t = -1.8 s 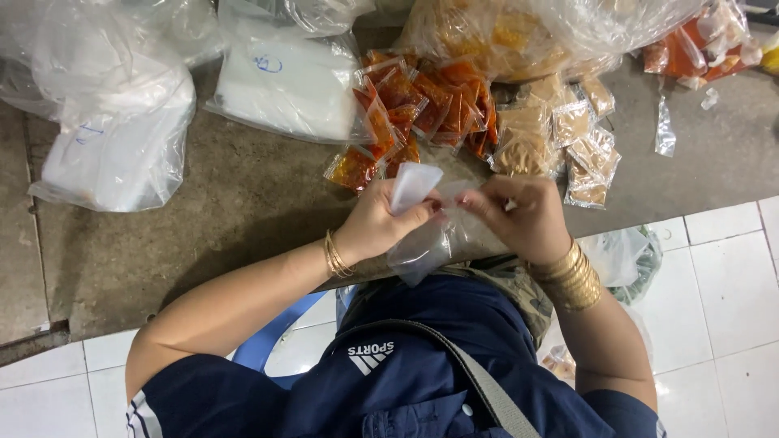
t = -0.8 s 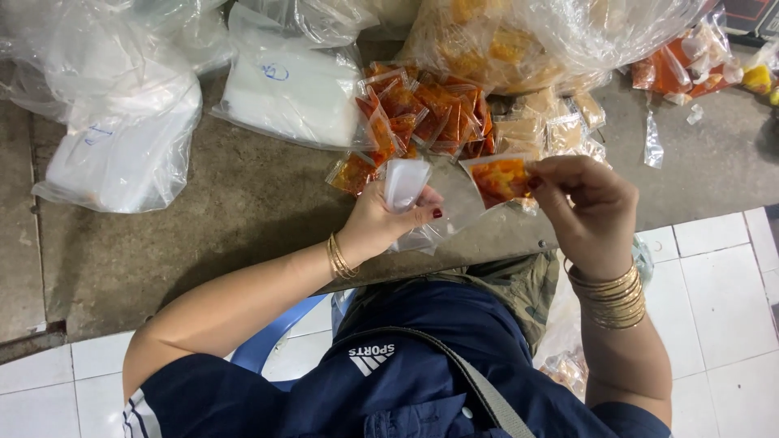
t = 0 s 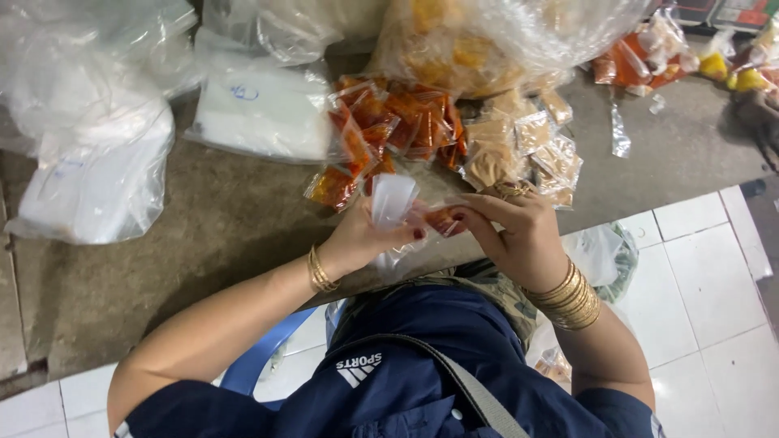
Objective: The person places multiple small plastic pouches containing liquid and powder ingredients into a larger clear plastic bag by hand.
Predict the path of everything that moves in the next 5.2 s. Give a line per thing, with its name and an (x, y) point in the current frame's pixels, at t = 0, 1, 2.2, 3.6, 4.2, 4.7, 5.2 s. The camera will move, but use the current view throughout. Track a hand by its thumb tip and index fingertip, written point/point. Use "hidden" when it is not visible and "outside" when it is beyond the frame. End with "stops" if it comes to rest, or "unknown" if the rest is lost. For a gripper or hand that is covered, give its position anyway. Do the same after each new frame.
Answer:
folded bundle of small clear bags: (389, 204) (382, 206) (383, 207) (364, 189) (374, 196) (381, 196) (383, 198)
small clear plastic bag: (426, 231) (430, 206) (428, 200) (407, 183) (421, 191) (432, 187) (438, 193)
red sauce sachet: (444, 220) (424, 228) (427, 226) (404, 213) (416, 215) (427, 214) (430, 214)
handful of yellow sachets: hidden hidden hidden hidden outside (599, 116) (590, 116)
left hand: (426, 229)/(429, 213) (413, 227)/(410, 224) (415, 230)/(416, 222) (428, 225)/(423, 201) (406, 219)/(403, 209) (413, 220)/(412, 207) (416, 219)/(414, 218)
right hand: (461, 204)/(451, 198) (497, 160)/(498, 168) outside outside outside (584, 144)/(617, 77) (600, 148)/(631, 103)

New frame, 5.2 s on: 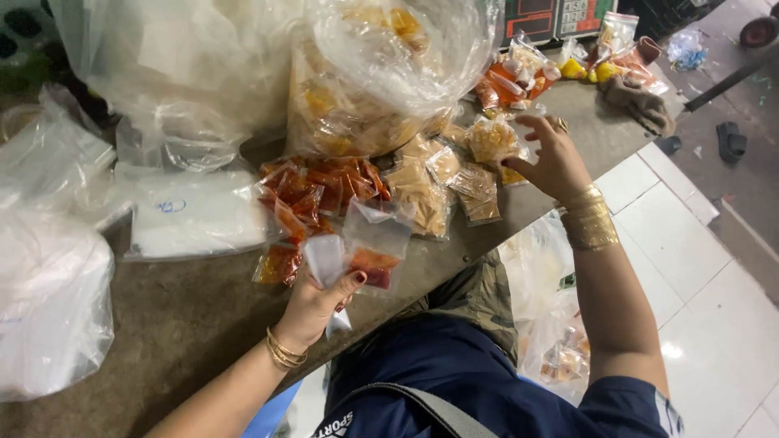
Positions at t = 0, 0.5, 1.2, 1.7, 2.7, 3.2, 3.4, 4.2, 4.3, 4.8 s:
small clear plastic bag: (374, 246) (377, 247) (394, 255) (396, 265) (387, 266) (387, 257) (382, 246) (387, 260) stops
red sauce sachet: (371, 266) (371, 268) (380, 279) (379, 281) (373, 282) (371, 283) (368, 275) (369, 283) stops
yellow oil sachet: hidden (509, 174) (465, 193) (425, 244) (379, 273) (374, 275) (371, 268) (373, 276) (373, 277) hidden
tan powder sachet: hidden hidden hidden hidden hidden hidden hidden (413, 237) (408, 242) (385, 262)
left hand: (360, 275)/(359, 275) (361, 279)/(359, 271) (368, 290)/(370, 274) (367, 289)/(370, 274) (364, 291)/(366, 277) (359, 287)/(365, 273) (357, 282)/(360, 263) (364, 288)/(367, 272) stops
right hand: (505, 164)/(514, 123) (517, 177)/(530, 155) (498, 182)/(499, 178) (443, 220)/(443, 211) (391, 265)/(388, 264) (444, 196)/(446, 169) (424, 224)/(424, 196) (432, 222)/(421, 202) (418, 228)/(418, 212) (393, 273)/(383, 242)

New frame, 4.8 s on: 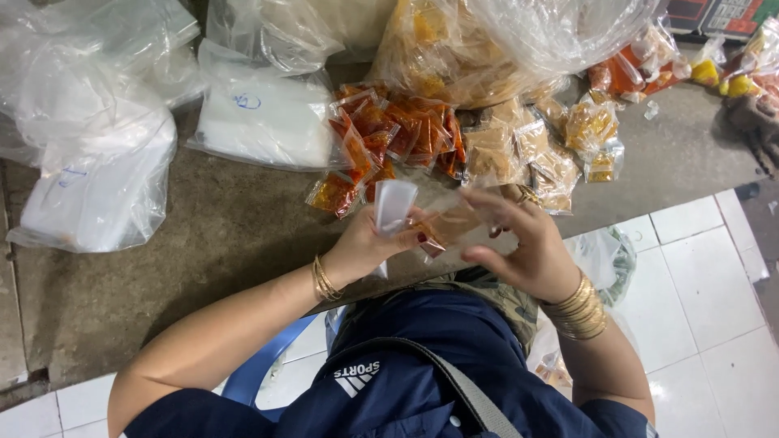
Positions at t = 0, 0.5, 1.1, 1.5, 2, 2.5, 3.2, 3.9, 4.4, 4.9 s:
folded bundle of small clear bags: (392, 209) (387, 204) (412, 212) (411, 205) (403, 206) (393, 199) (396, 203) (392, 203) (391, 201) (386, 199)
small clear plastic bag: (450, 223) (591, 225) hidden hidden hidden hidden hidden hidden hidden hidden
red sauce sachet: (430, 240) (551, 223) hidden hidden hidden hidden hidden hidden hidden hidden
tan powder sachet: (452, 223) (563, 230) hidden hidden hidden hidden hidden hidden hidden hidden
small clear plastic bag: hidden hidden hidden hidden (438, 246) (433, 226) (440, 233) (431, 235) (430, 218) (451, 181)
red sauce sachet: hidden hidden hidden hidden hidden (443, 136) (493, 159) (470, 199) (425, 231) (427, 208)
left hand: (424, 238)/(424, 224) (402, 217)/(416, 205) (427, 211)/(424, 212) (432, 230)/(435, 238) (435, 228)/(430, 224) (431, 225)/(424, 208) (435, 232)/(430, 219) (429, 227)/(426, 221) (427, 226)/(429, 212) (426, 220)/(430, 210)
right hand: (473, 237)/(468, 200) (615, 250)/(613, 254) (673, 402)/(686, 412) (587, 252)/(579, 246) (461, 212)/(460, 216) (440, 150)/(446, 143) (521, 158)/(538, 146) (501, 186)/(497, 174) (455, 211)/(452, 203) (512, 197)/(531, 182)

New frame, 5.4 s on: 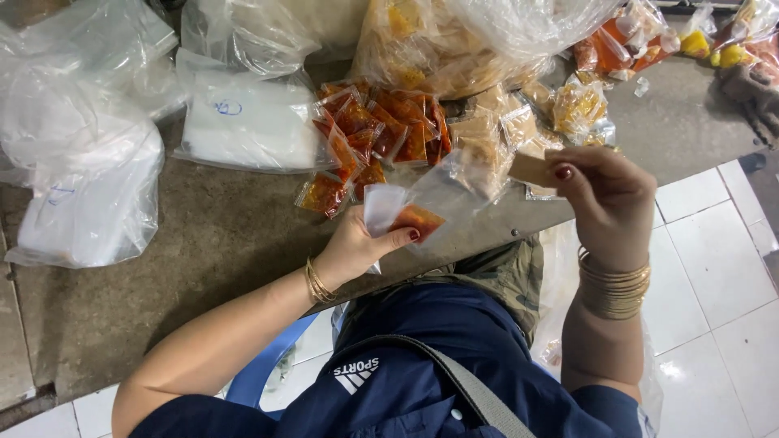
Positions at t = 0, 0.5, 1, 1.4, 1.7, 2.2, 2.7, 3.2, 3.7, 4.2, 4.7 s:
folded bundle of small clear bags: (381, 213) (382, 213) (380, 210) (376, 206) (376, 201) (384, 214) (384, 214) (377, 209) (375, 200) (402, 205) (375, 211)
small clear plastic bag: (439, 198) (439, 206) (427, 207) (445, 199) (440, 192) (444, 209) (439, 216) (468, 221) (659, 354) (649, 339) hidden
red sauce sachet: (416, 223) (416, 225) (410, 221) (414, 221) (413, 215) (417, 224) (408, 223) (440, 229) hidden hidden hidden
tan powder sachet: (534, 170) (484, 194) (430, 219) (423, 221) (421, 215) (428, 226) (424, 225) hidden hidden hidden hidden
yellow oil sachet: (590, 147) (590, 147) (590, 147) (590, 147) (595, 137) (524, 162) (443, 220) (453, 224) (650, 353) hidden hidden
left hand: (417, 236)/(420, 225) (424, 240)/(420, 227) (416, 236)/(415, 221) (413, 226)/(410, 218) (418, 218)/(413, 220) (419, 244)/(416, 225) (418, 244)/(417, 226) (399, 218)/(410, 208) (388, 211)/(391, 207) (415, 209)/(417, 204) (399, 234)/(383, 199)
right hand: (556, 167)/(554, 160) (500, 171)/(496, 159) (451, 203)/(450, 200) (589, 128)/(600, 125) (590, 149)/(598, 145) (535, 158)/(542, 138) (478, 194)/(472, 190) (496, 223)/(490, 216) (673, 361)/(664, 366) (658, 338)/(662, 336) (460, 247)/(456, 213)

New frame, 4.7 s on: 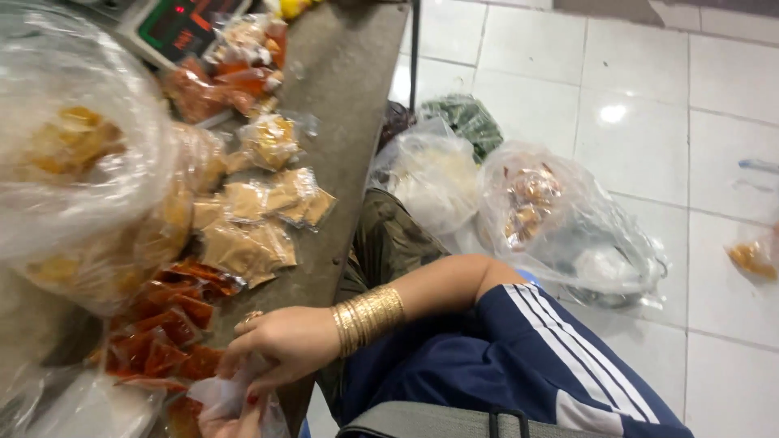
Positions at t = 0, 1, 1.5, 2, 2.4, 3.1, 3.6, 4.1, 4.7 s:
folded bundle of small clear bags: (222, 397) (206, 416) (187, 425) (193, 419) (182, 431) (198, 425) outside (188, 427) (187, 430)
small clear plastic bag: hidden (245, 399) (229, 400) (235, 404) (229, 415) (222, 386) (186, 366) (211, 357) (211, 357)
red sauce sachet: hidden hidden (156, 318) (204, 350) (213, 360) (236, 388) (199, 397) (220, 384) (218, 387)
tan powder sachet: hidden hidden hidden hidden hidden hidden (229, 260) (207, 292) (191, 294)
left hand: (260, 383)/(221, 378) (236, 396)/(229, 390) (224, 404)/(216, 400) (229, 405)/(221, 394) (204, 414)/(214, 398) (228, 414)/(229, 393) (199, 410)/(197, 427) (210, 412)/(209, 386) (213, 413)/(208, 390)
right hand: (251, 392)/(228, 368) (196, 384)/(196, 382) (180, 312)/(169, 309) (219, 345)/(222, 331) (224, 345)/(199, 338) (197, 360)/(199, 354) (228, 267)/(209, 253) (209, 274)/(184, 259) (195, 269)/(189, 260)

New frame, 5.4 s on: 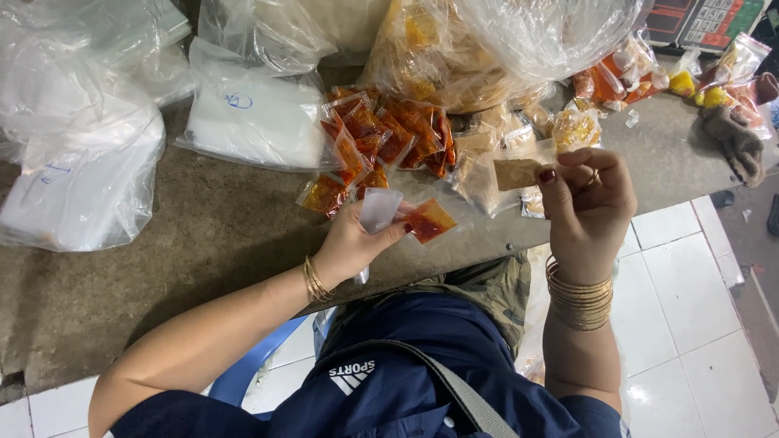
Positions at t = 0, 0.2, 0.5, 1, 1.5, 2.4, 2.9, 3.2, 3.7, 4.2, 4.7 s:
folded bundle of small clear bags: (379, 214) (377, 213) (378, 215) (378, 214) (380, 214) (396, 226) (381, 217) (380, 216) (380, 216) (386, 217) (381, 211)
small clear plastic bag: (453, 203) (450, 206) (449, 214) (449, 213) (452, 215) (459, 238) (451, 235) (451, 235) (462, 223) (461, 226) (453, 207)
red sauce sachet: (428, 220) (429, 218) (431, 226) (430, 223) (435, 226) (433, 250) (415, 242) (418, 243) (433, 229) (437, 234) (432, 222)
tan powder sachet: (517, 174) (493, 192) (479, 198) (484, 197) (460, 214) (440, 246) (422, 239) (425, 240) (440, 226) (443, 231) (437, 218)
left hand: (415, 226)/(415, 211) (416, 227)/(416, 210) (418, 233)/(417, 217) (414, 231)/(415, 213) (417, 232)/(417, 216) (427, 245)/(436, 240) (406, 235)/(420, 222) (405, 237)/(403, 230) (418, 228)/(419, 218) (426, 226)/(425, 212) (413, 225)/(409, 217)
right hand: (545, 170)/(560, 163) (520, 181)/(529, 174) (512, 186)/(509, 177) (508, 189)/(512, 182) (485, 197)/(488, 191) (485, 236)/(476, 236) (525, 234)/(498, 241) (506, 229)/(506, 229) (508, 196)/(497, 176) (495, 208)/(483, 196) (541, 143)/(534, 131)

